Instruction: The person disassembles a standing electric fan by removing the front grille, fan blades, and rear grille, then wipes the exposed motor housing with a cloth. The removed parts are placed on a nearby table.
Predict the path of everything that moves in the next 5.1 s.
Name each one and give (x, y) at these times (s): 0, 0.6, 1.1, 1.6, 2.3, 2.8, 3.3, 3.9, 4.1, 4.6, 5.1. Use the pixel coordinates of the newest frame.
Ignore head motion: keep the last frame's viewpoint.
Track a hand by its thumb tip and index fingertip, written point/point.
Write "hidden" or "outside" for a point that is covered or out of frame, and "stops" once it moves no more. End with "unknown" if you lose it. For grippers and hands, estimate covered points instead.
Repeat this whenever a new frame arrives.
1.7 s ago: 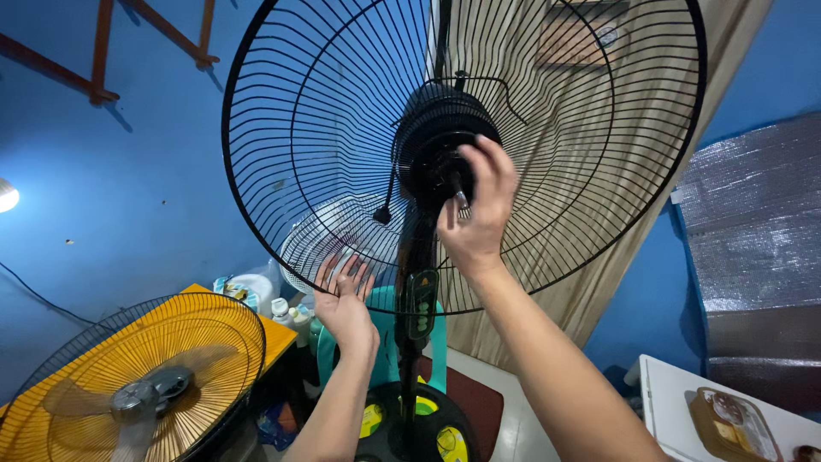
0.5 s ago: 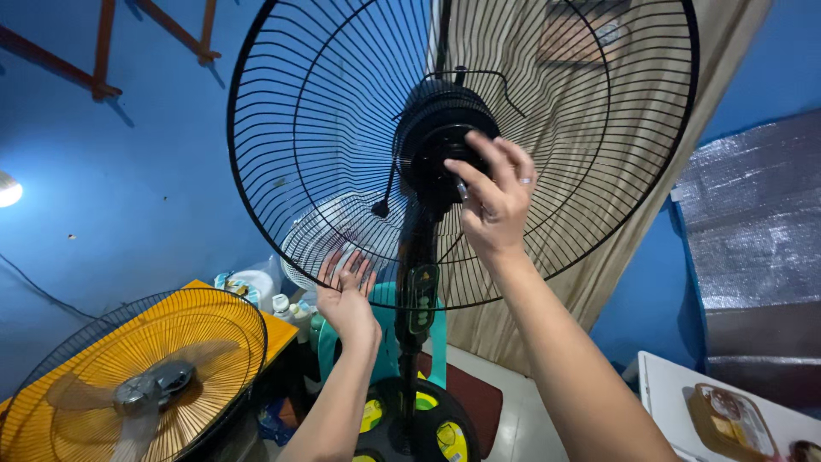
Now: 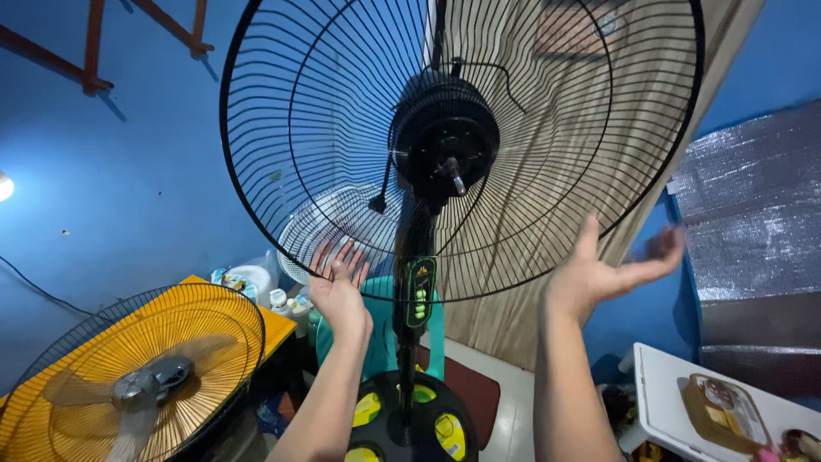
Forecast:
black wire rear fan grille: (453, 126) (448, 124) (441, 126) (439, 126) (435, 129) (433, 131) stops
left hand: (334, 260)/(326, 245) (415, 228)/(408, 195) (440, 185)/(446, 137) (438, 184)/(432, 143) (435, 184)/(447, 133) (435, 181)/(454, 138) (475, 167)/(447, 102) (415, 154)/(455, 127) (420, 174)/(433, 133) (433, 179)/(452, 141) (460, 174)/(440, 115)
right hand: (580, 221)/(658, 230) (533, 244)/(524, 229) stops

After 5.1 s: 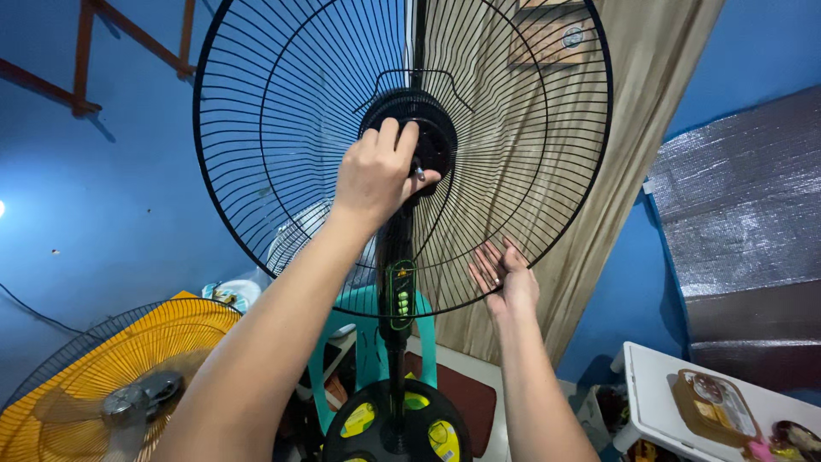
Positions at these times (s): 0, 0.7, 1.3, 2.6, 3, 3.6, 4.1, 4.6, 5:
black wire rear fan grille: (407, 139) (412, 141) (418, 146) (131, 295) (151, 366) (155, 369) (163, 370) (146, 369) (148, 370)
black plastic grille lock nut: (416, 159) (427, 173) (351, 182) (108, 349) (47, 410) (129, 407) (130, 406) (124, 413) (124, 413)
left hand: (433, 181)/(410, 126) (433, 190)/(422, 145) (368, 195)/(339, 154) (146, 335)/(89, 332) (91, 403)/(41, 395) (131, 418)/(126, 410) (136, 415)/(125, 400) (48, 442)/(33, 435) outside
right hand: (514, 252)/(504, 238) (515, 253)/(504, 239) (523, 253)/(511, 241) (326, 287)/(311, 282) (268, 354)/(265, 367) (255, 368)/(248, 378) (250, 367)/(245, 374) (229, 364)/(246, 340) (229, 368)/(246, 347)

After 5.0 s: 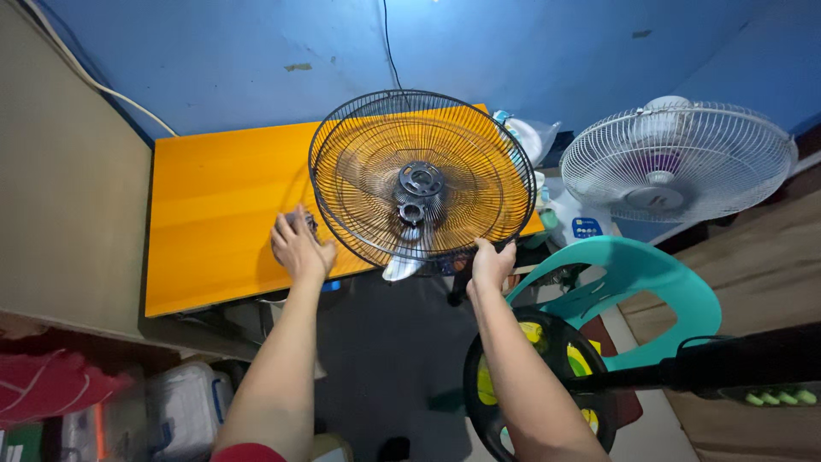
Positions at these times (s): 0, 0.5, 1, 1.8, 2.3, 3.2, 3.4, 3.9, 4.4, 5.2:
black wire rear fan grille: (421, 178) (420, 178) (423, 198) stops
grey cloth: (296, 227) (276, 225) (339, 178) outside hidden hidden hidden hidden hidden outside
left hand: (327, 242)/(299, 208) (290, 238)/(272, 217) (356, 197)/(319, 171) outside outside outside outside outside outside outside
right hand: (479, 237)/(501, 228) (484, 234)/(516, 234) (488, 224)/(545, 190) outside unknown

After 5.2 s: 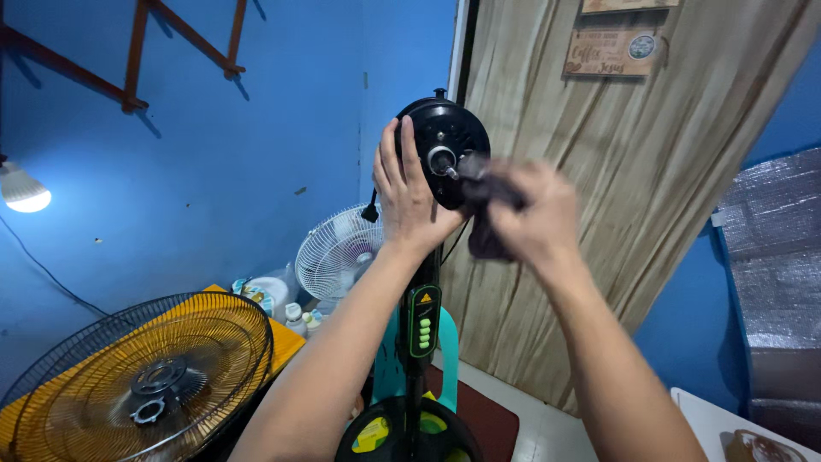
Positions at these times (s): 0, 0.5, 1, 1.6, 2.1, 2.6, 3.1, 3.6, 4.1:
grey cloth: (486, 201) (475, 203) (473, 165) (480, 161) (467, 190) (472, 136) (473, 144) (473, 151) (485, 145)
left hand: (471, 192)/(400, 121) (468, 193)/(400, 121) (471, 189)/(399, 122) (454, 187)/(403, 123) (465, 190)/(399, 122) (457, 191)/(396, 117) (464, 192)/(400, 125) (462, 186)/(403, 122) (467, 205)/(402, 129)
right hand: (493, 193)/(487, 151) (490, 217)/(473, 181) (479, 200)/(468, 162) (482, 191)/(464, 152) (474, 213)/(461, 179) (477, 180)/(465, 138) (474, 200)/(458, 151) (469, 199)/(455, 155) (489, 190)/(473, 141)

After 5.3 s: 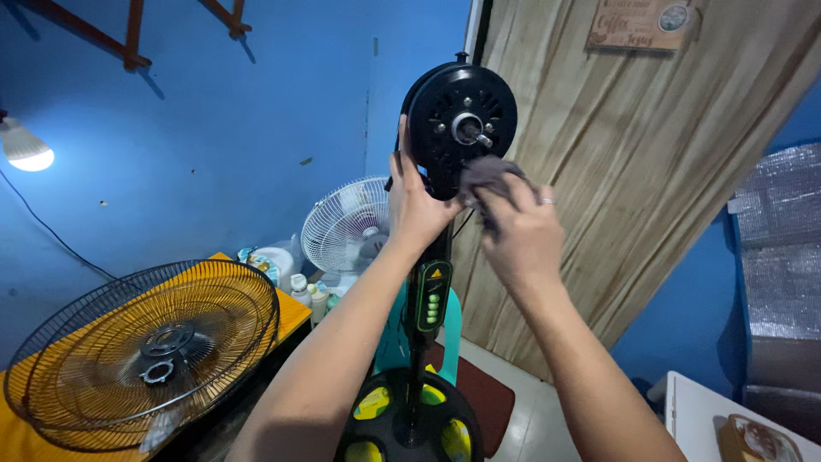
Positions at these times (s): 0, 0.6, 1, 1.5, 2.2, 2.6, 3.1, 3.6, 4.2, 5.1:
grey cloth: (490, 184) (464, 189) (454, 160) (485, 171) (500, 190) (494, 194) (494, 194) (493, 197) (492, 196) (461, 192)
left hand: (470, 188)/(397, 121) (465, 182)/(404, 120) (472, 185)/(405, 118) (477, 193)/(399, 119) (465, 171)/(459, 164) (456, 159)/(449, 151) (464, 142)/(458, 140) (485, 112)/(486, 102) (482, 115)/(473, 113) (428, 146)/(416, 74)
right hand: (488, 221)/(473, 191) (482, 226)/(471, 191) (467, 206)/(451, 177) (505, 209)/(483, 170) (513, 189)/(519, 140) (507, 187)/(514, 142) (504, 189)/(511, 145) (503, 188)/(509, 144) (503, 190)/(510, 147) (477, 232)/(459, 194)

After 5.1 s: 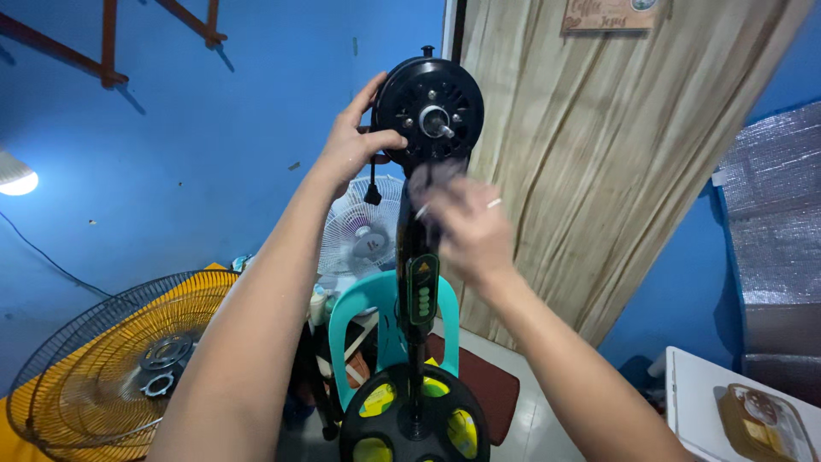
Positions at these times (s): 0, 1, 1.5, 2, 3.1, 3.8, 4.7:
grey cloth: (436, 190) (335, 174) (401, 169) (413, 115) (413, 86) (392, 89) (422, 205)
left hand: (400, 146)/(384, 76) (355, 159)/(324, 133) (392, 204)/(407, 155) (413, 161)/(422, 111) (429, 121)/(443, 76) (385, 144)/(396, 86) (417, 239)/(431, 202)
right hand: (455, 227)/(434, 191) (461, 161)/(467, 128) (425, 183)/(436, 59) (419, 159)/(463, 57) (415, 159)/(471, 57) (430, 157)/(456, 63) (452, 146)/(453, 74)

